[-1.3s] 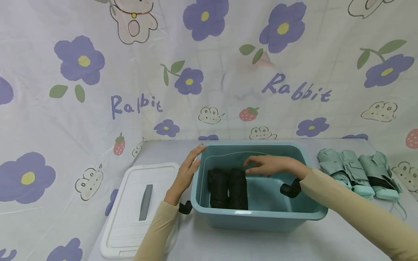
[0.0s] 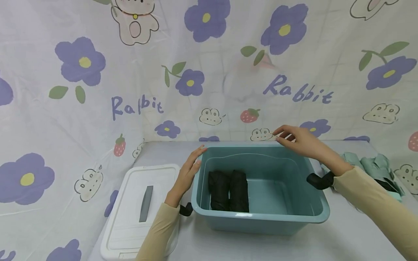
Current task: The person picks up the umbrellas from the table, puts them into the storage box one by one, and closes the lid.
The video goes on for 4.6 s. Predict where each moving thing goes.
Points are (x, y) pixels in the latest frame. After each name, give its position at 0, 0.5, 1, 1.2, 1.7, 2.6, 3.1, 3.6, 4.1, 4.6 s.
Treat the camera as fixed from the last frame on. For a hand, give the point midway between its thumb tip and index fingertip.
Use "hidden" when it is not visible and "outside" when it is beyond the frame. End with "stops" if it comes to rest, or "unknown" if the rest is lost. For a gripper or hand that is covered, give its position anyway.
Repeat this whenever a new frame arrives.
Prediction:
right hand: (272, 138) (282, 137) (290, 138) (292, 139) (297, 143) (307, 155) (312, 155) (316, 159) stops

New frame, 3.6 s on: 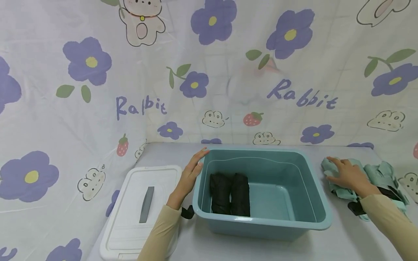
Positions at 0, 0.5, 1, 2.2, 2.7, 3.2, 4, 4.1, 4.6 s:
mint green folded umbrella: (340, 181) (340, 181) (341, 178) (340, 178) (339, 177) (337, 175) (329, 168) (329, 168) (331, 165)
right hand: (320, 165) (319, 166) (318, 167) (315, 168) (317, 165) (315, 162) (308, 154) (307, 153) (308, 149)

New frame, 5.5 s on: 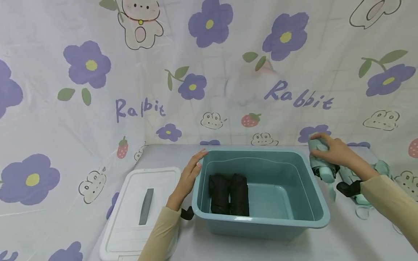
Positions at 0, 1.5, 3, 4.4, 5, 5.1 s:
mint green folded umbrella: (323, 159) (310, 151) (279, 170) (262, 190) (257, 194) (257, 194)
right hand: (305, 143) (294, 136) (268, 152) (251, 171) (247, 177) (247, 177)

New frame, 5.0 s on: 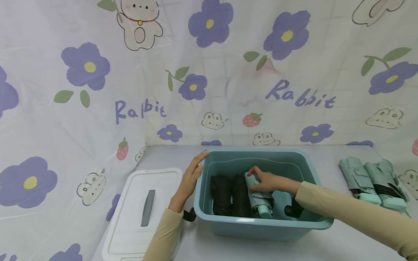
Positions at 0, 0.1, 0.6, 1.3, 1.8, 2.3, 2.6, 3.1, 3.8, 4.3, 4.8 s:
right hand: (249, 177) (249, 178) (250, 183) (250, 184) (249, 178) (250, 174) (250, 171) (254, 172) (264, 158) (275, 149) (286, 143)

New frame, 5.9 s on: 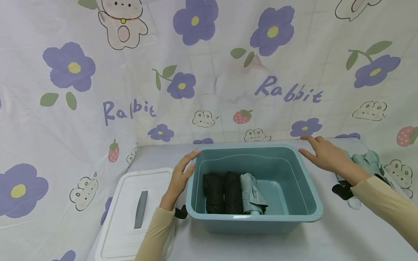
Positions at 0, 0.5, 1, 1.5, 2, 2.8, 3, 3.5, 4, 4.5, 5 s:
mint green folded umbrella: (346, 169) (346, 169) (346, 169) (346, 169) (346, 169) (346, 169) (345, 170) (342, 171) (339, 169) (338, 169) (335, 167)
right hand: (295, 143) (303, 150) (312, 155) (316, 161) (322, 163) (325, 163) (325, 163) (324, 164) (322, 164) (321, 164) (321, 157)

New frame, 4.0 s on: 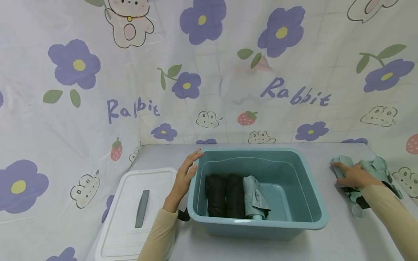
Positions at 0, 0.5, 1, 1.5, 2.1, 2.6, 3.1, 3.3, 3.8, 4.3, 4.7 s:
mint green folded umbrella: (349, 178) (348, 178) (345, 176) (342, 170) (339, 167) (334, 164) (329, 161) (330, 161) (329, 158) (327, 155) (324, 155)
right hand: (327, 169) (326, 169) (326, 161) (326, 156) (325, 151) (321, 148) (317, 146) (317, 146) (316, 142) (314, 138) (310, 139)

